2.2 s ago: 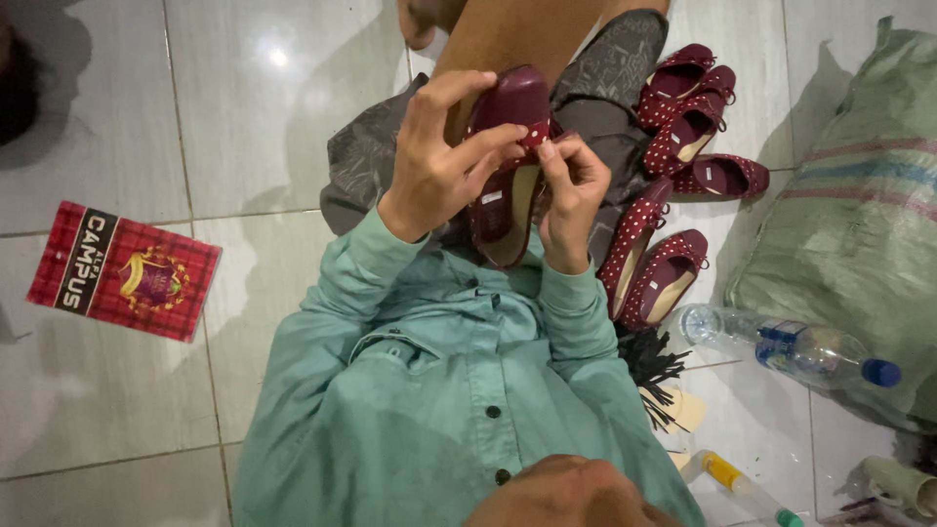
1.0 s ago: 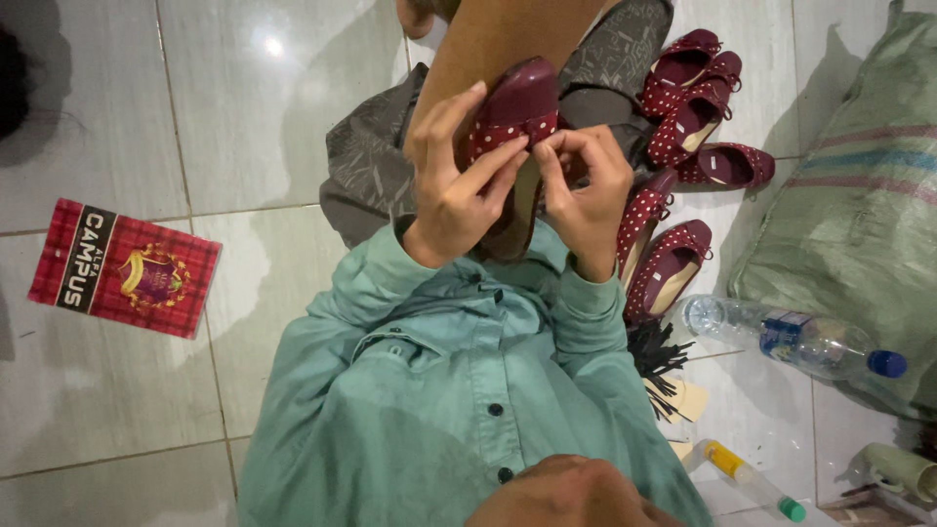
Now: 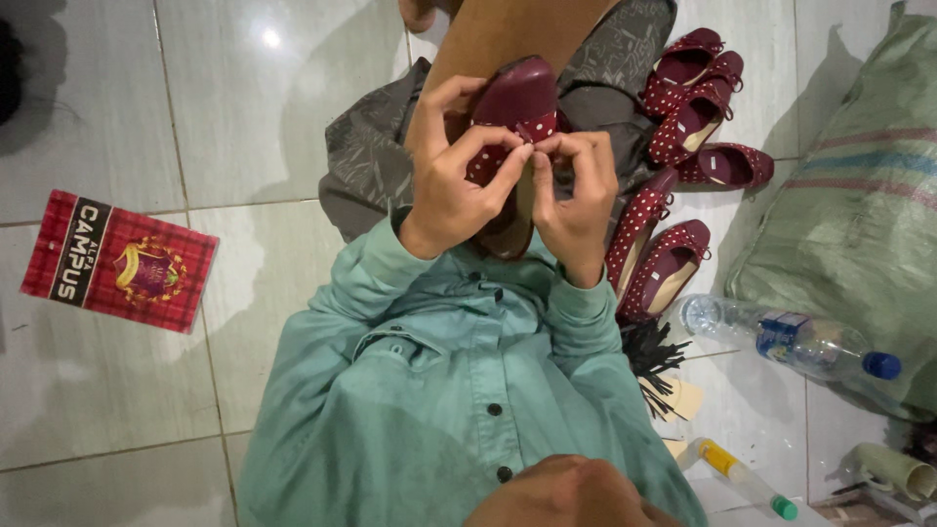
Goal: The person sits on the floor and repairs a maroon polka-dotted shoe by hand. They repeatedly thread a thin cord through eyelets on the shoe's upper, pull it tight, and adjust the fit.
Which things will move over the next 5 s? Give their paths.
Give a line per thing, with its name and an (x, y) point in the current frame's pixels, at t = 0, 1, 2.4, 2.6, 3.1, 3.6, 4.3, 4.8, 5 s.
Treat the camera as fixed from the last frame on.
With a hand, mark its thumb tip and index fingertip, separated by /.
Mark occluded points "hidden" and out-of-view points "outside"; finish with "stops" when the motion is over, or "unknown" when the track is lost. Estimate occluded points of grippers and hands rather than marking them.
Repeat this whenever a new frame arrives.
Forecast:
thin maroon cord: (531, 143) (534, 142) (532, 145) (543, 147) (570, 170) (571, 148) (552, 149) stops
left hand: (524, 149)/(511, 141) (510, 148)/(527, 122) (502, 149)/(511, 135) (514, 149)/(507, 137) (507, 146)/(503, 132) (506, 145)/(502, 132) (506, 150)/(507, 134) stops
right hand: (535, 153)/(547, 145) (615, 142)/(583, 124) (544, 157)/(551, 133) (568, 145)/(567, 120) (631, 145)/(631, 123) (600, 142)/(602, 129) (590, 156)/(590, 144) (609, 157)/(603, 147) (603, 157)/(596, 147)

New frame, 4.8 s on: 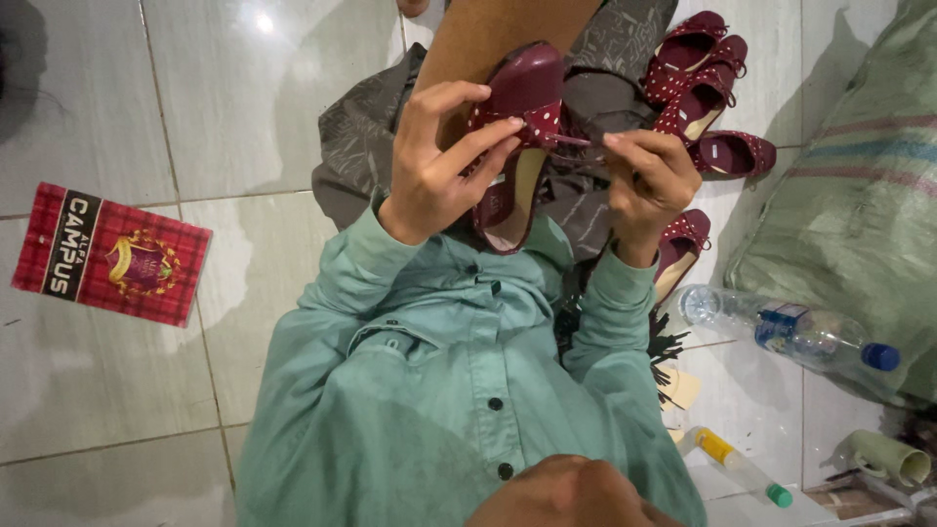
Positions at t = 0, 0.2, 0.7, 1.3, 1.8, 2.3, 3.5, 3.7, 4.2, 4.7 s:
thin maroon cord: (564, 139) (558, 140) (547, 133) (512, 136) (527, 136) (532, 138) (524, 160) (527, 151) (525, 142) (527, 139)
left hand: (511, 139)/(512, 121) (512, 141)/(514, 120) (510, 139)/(506, 125) (434, 146)/(431, 147) (444, 151)/(483, 154) (483, 209)/(512, 198) (510, 221)/(534, 207) (511, 220)/(544, 190) (496, 161)/(491, 149) (489, 158)/(477, 147)
right hand: (613, 145)/(608, 134) (607, 145)/(601, 134) (577, 135)/(582, 120) (574, 130)/(578, 110) (571, 127)/(573, 101) (582, 143)/(584, 128) (502, 202)/(521, 204) (513, 193)/(526, 196) (558, 182)/(574, 177) (564, 181)/(577, 177)

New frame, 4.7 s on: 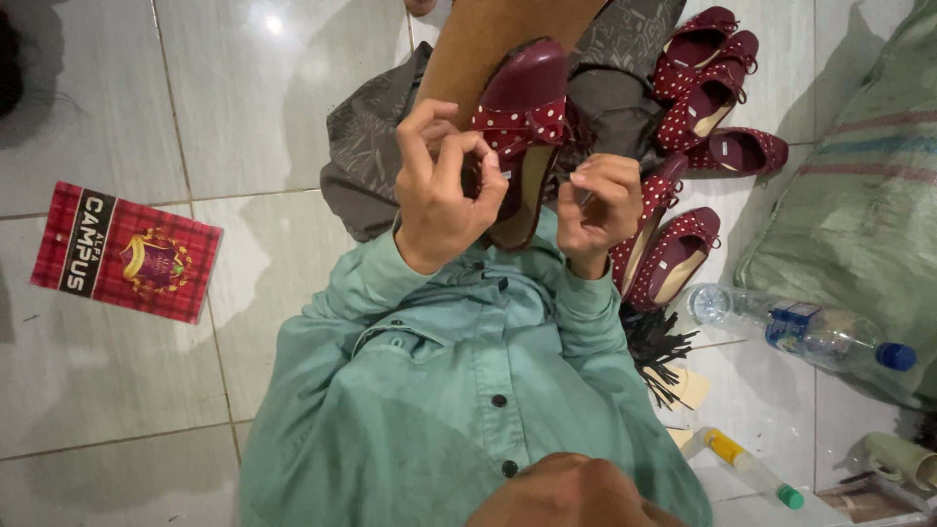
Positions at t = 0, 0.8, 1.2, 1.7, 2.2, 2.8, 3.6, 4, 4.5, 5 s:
thin maroon cord: (527, 138) (528, 135) (539, 131) (545, 132) (556, 128) (553, 120) (539, 134) (534, 135) stops
left hand: (489, 157)/(478, 146) (499, 152)/(487, 147) (520, 145)/(506, 140) (525, 160)/(520, 126) (529, 145)/(547, 125) (509, 130)/(536, 105) (508, 137)/(509, 122) (512, 136)/(504, 124) (499, 125)/(500, 113) (493, 125)/(489, 117)
right hand: (565, 179)/(578, 175) (573, 171)/(586, 166) (585, 149)/(593, 141) (568, 125)/(574, 111) (556, 120)/(565, 110) (592, 104)/(570, 105) (544, 145)/(561, 137) (542, 146)/(553, 142) (544, 144)/(555, 151) (543, 149)/(553, 138)

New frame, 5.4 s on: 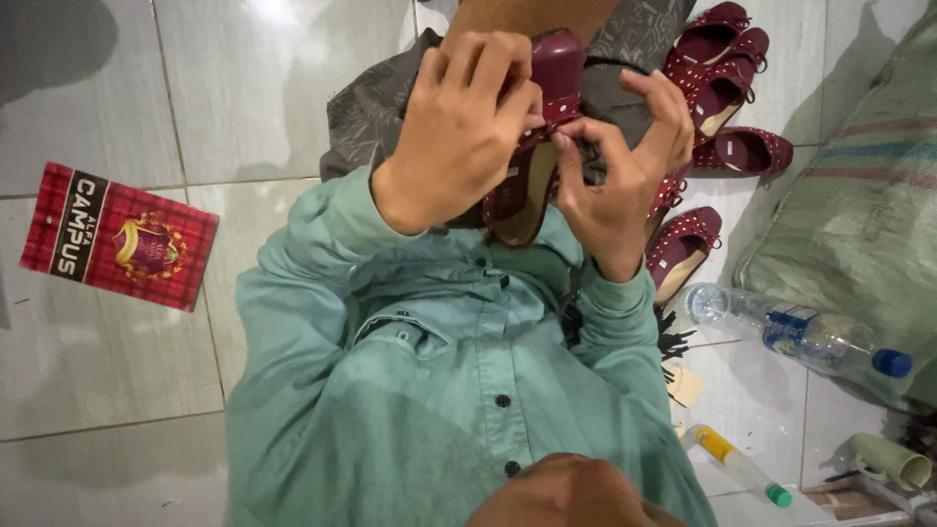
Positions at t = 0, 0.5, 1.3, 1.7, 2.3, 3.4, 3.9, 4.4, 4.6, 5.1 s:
thin maroon cord: (550, 127) (547, 130) (538, 116) (560, 123) (550, 124) (566, 118) (575, 121) (584, 126) (580, 122) (574, 113)
left hand: (531, 118)/(520, 96) (518, 112)/(510, 86) (517, 101)/(506, 93) (535, 122)/(533, 94) (522, 110)/(512, 108) (528, 154)/(514, 123) (540, 104)/(554, 79) (579, 130)/(581, 107) (572, 118)/(571, 93) (574, 92)/(576, 80)
right hand: (555, 134)/(569, 133) (557, 142)/(566, 141) (543, 132)/(554, 119) (565, 140)/(585, 128) (562, 132)/(574, 135) (620, 90)/(620, 80) (595, 122)/(611, 104) (592, 128)/(608, 116) (583, 129)/(601, 114) (577, 125)/(591, 106)

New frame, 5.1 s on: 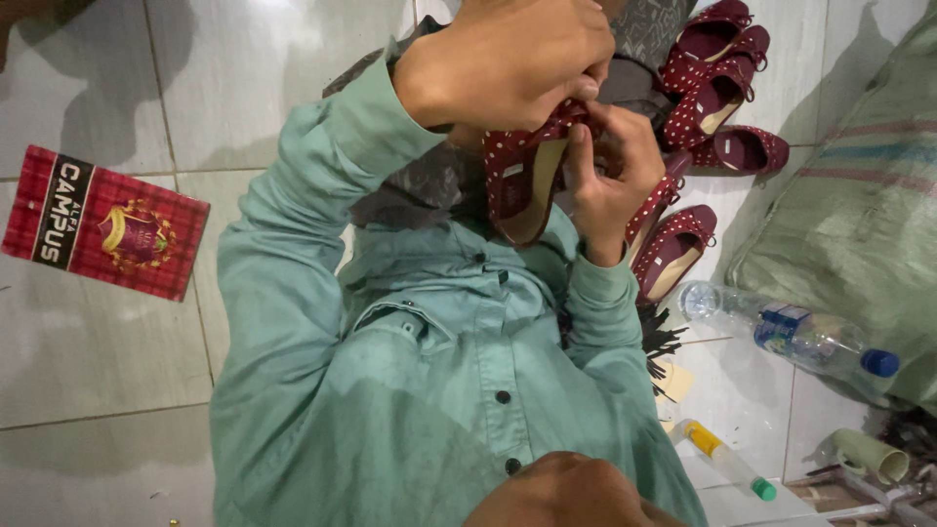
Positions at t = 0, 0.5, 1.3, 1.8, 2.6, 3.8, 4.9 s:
thin maroon cord: (577, 111) (579, 109) (560, 120) (558, 126) (571, 119) (564, 121) (572, 122)
left hand: (578, 90)/(581, 77) (572, 77)/(575, 78) (516, 147)/(511, 116) (524, 152)/(521, 131) (552, 122)/(546, 103) (527, 99)/(519, 72) (574, 102)/(566, 89)
right hand: (579, 124)/(594, 105) (576, 130)/(600, 103) (593, 134)/(603, 115) (590, 124)/(596, 110) (559, 154)/(602, 99) (607, 132)/(619, 108) (581, 130)/(585, 119)

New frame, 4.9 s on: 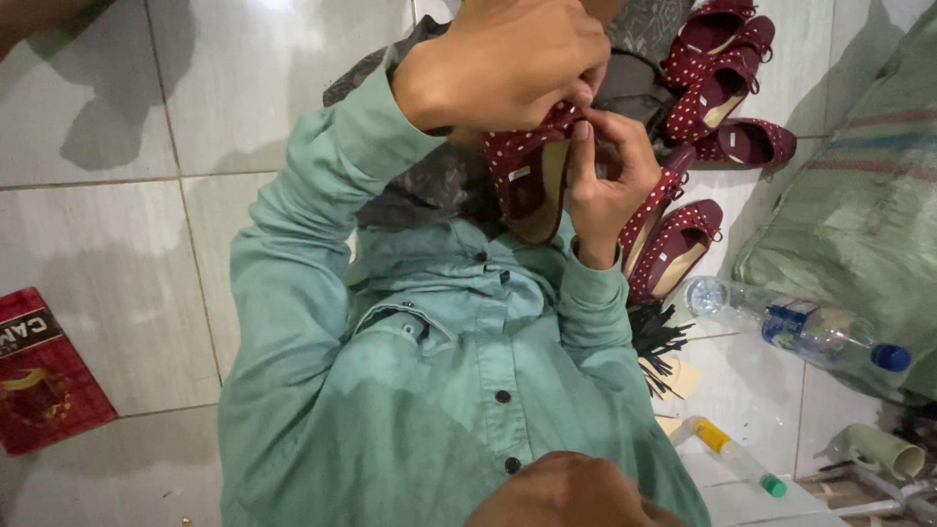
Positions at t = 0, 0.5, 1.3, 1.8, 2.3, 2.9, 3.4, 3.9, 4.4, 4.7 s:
maroon polka-dot flat shoe: (534, 135) (540, 136) (537, 136) (540, 134) (540, 131) (585, 118) (580, 126) (564, 126) (541, 132) (539, 133)
thin maroon cord: (574, 116) (574, 117) (568, 104) (564, 120) (566, 120) (597, 96) (590, 104) (582, 106) (555, 111) (553, 109)
left hand: (576, 95)/(568, 82) (550, 102)/(556, 74) (554, 95)/(561, 72) (530, 146)/(533, 118) (528, 91)/(546, 60) (567, 173)/(542, 77) (545, 144)/(534, 76) (562, 130)/(572, 80) (522, 93)/(522, 82) (525, 90)/(526, 76)
right hand: (583, 123)/(587, 112) (570, 132)/(601, 92) (544, 126)/(568, 111) (585, 137)/(596, 114) (548, 159)/(565, 109) (588, 157)/(608, 125) (634, 124)/(648, 103) (617, 109)/(619, 109) (592, 117)/(595, 117) (591, 116)/(593, 117)

